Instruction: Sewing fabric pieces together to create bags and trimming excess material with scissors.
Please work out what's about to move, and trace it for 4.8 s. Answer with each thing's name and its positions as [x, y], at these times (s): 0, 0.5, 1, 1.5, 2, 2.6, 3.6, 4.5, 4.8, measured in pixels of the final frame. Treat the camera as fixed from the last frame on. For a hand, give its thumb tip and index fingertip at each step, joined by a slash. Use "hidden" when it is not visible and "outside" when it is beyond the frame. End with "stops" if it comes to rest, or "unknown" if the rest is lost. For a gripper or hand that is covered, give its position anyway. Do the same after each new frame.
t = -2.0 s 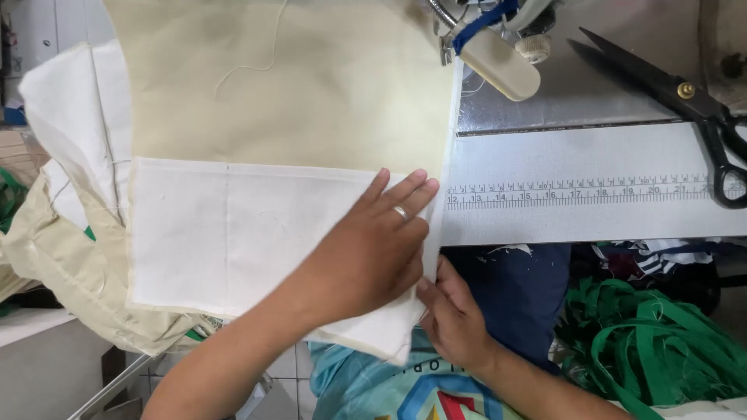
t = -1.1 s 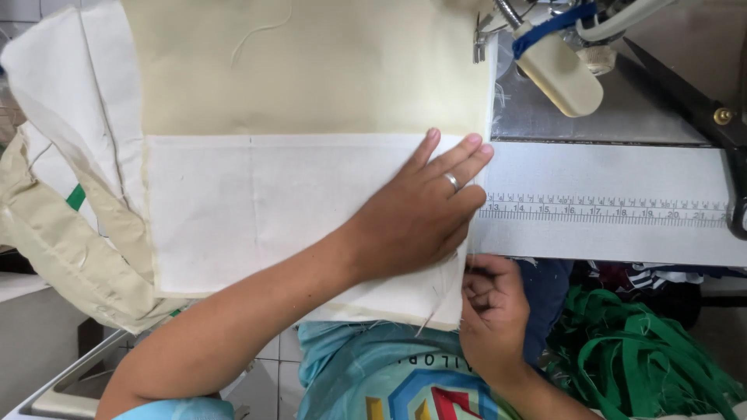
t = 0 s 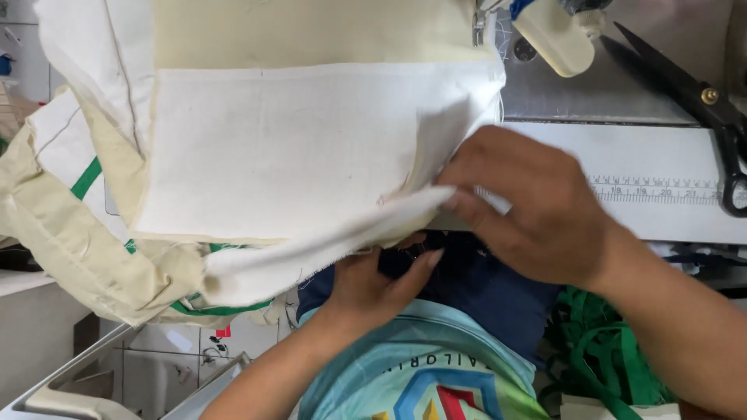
cream and white fabric bag with green handles: [315, 117] [327, 111] [329, 112] [322, 87] [320, 99] [321, 92] [320, 77] [312, 82] [324, 74]
left hand: [433, 257]/[411, 238] [410, 313]/[382, 241] [432, 411]/[462, 354] [410, 226]/[406, 221] [442, 258]/[464, 197] [483, 191]/[481, 80] [459, 183]/[455, 86] [455, 192]/[452, 165] [419, 145]/[424, 163]
right hand: [439, 199]/[434, 187] [480, 235]/[451, 197] [417, 225]/[404, 222] [442, 246]/[437, 255] [464, 255]/[458, 256] [468, 240]/[460, 239] [475, 131]/[474, 129] [525, 181]/[530, 151] [433, 216]/[426, 213]

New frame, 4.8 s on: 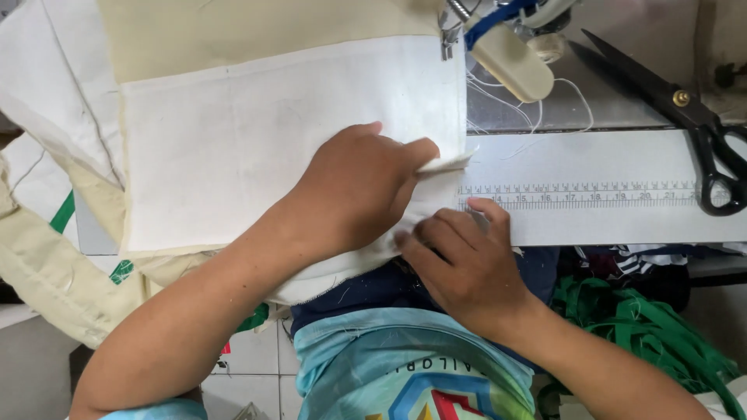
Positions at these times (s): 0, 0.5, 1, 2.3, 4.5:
cream and white fabric bag with green handles: [286, 105] [282, 111] [270, 97] [265, 74] [240, 65]
left hand: [389, 168]/[397, 186] [408, 205]/[434, 186] [408, 163]/[441, 161] [411, 120]/[436, 97] [404, 52]/[428, 51]
right hand: [409, 238]/[401, 237] [424, 244]/[417, 252] [431, 213]/[414, 215] [428, 163]/[426, 155] unknown

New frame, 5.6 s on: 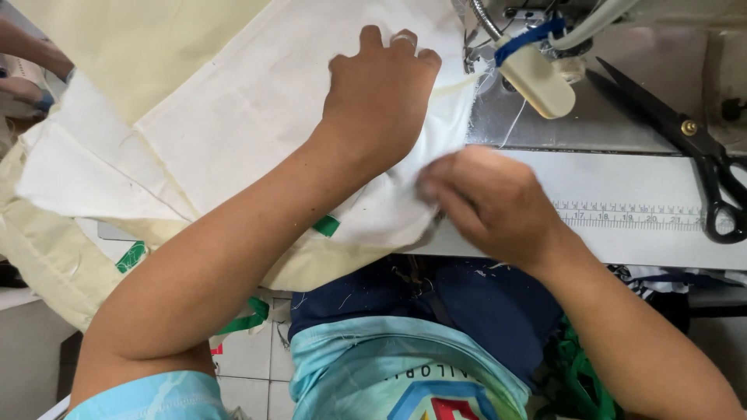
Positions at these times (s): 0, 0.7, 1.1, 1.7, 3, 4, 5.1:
cream and white fabric bag with green handles: [245, 93] [238, 107] [251, 127] [275, 141] [292, 144] stops
left hand: [386, 96]/[411, 76] [408, 131]/[408, 135] [421, 123]/[412, 127] [453, 150]/[449, 145] [449, 212]/[440, 207] [443, 178]/[434, 178] [450, 183]/[440, 186]
right hand: [424, 196]/[419, 185] [395, 209]/[416, 136] [401, 228]/[427, 146] [429, 240]/[439, 187] [460, 116]/[468, 102] [513, 126]/[468, 92] [465, 254]/[459, 273]

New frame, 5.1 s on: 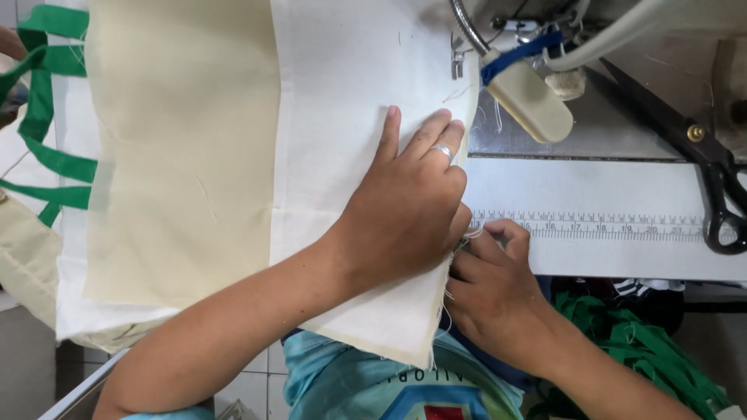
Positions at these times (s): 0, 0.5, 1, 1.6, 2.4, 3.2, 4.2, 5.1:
cream and white fabric bag with green handles: [271, 152] [274, 142] [287, 133] [275, 157] [275, 158] [278, 138] [270, 122] [284, 131]
left hand: [444, 200]/[433, 203] [444, 165]/[455, 140] [437, 270]/[468, 155] [402, 246]/[426, 205] [402, 258]/[417, 247] [433, 244]/[456, 182] [433, 160]/[426, 158] [437, 195]/[444, 183]
right hand: [459, 272]/[453, 293] [457, 258]/[466, 279] [439, 273]/[410, 266] [410, 274]/[406, 279] [433, 289]/[433, 305] [450, 250]/[432, 246] [435, 224]/[416, 244] [446, 241]/[431, 242]

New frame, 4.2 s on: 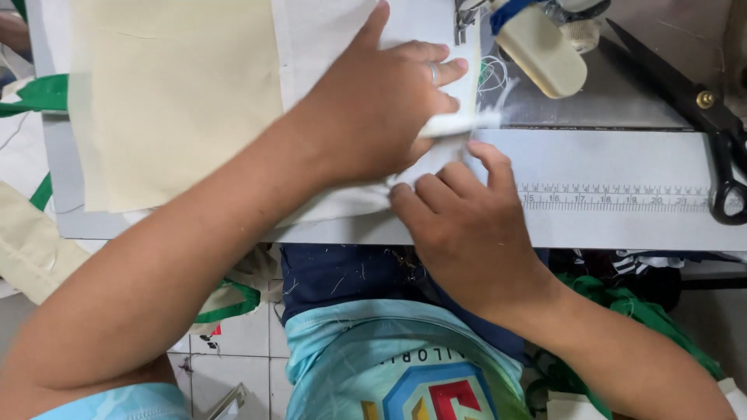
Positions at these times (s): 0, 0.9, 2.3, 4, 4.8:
cream and white fabric bag with green handles: [268, 87] [283, 99] [261, 68] [251, 54] [232, 23]
left hand: [436, 129]/[429, 129] [441, 165]/[448, 153] [446, 47]/[440, 68] [416, 41]/[442, 42] [430, 44]/outside
right hand: [440, 193]/[420, 214] [450, 212]/[435, 212] [449, 126]/[438, 136] unknown

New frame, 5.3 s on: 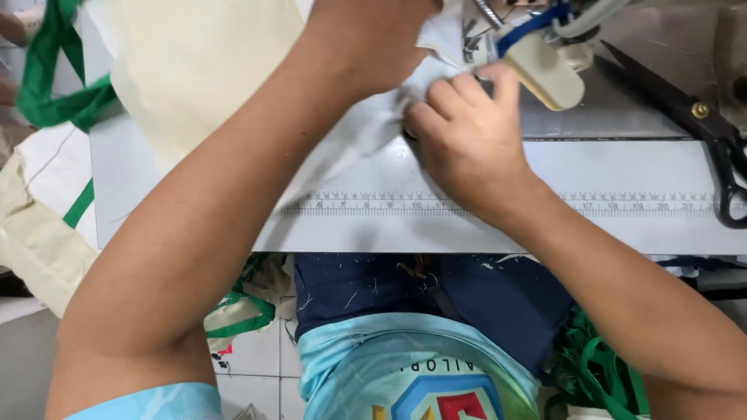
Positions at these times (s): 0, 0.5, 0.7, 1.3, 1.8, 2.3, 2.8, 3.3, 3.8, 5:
cream and white fabric bag with green handles: [245, 64] [260, 102] [257, 115] [275, 166] [276, 165] [281, 164] [283, 162] [300, 169] [299, 171] [307, 129]
left hand: [424, 47]/[417, 30] [408, 89]/[406, 108] [437, 94]/[402, 86] [447, 143]/[442, 141] [463, 139]/[455, 142] [462, 144]/[459, 138] [460, 137]/[460, 129] [451, 235]/[452, 217] [463, 231]/[462, 213] [437, 249]/[440, 249]
right hand: [426, 109]/[424, 122] [456, 157]/[452, 154] [451, 187]/[427, 149] [425, 219]/[428, 173] [439, 216]/[450, 205] [431, 227]/[450, 205] [442, 217]/[450, 186] [458, 247]/[450, 233] [465, 251]/[458, 237] [469, 247]/[452, 246]

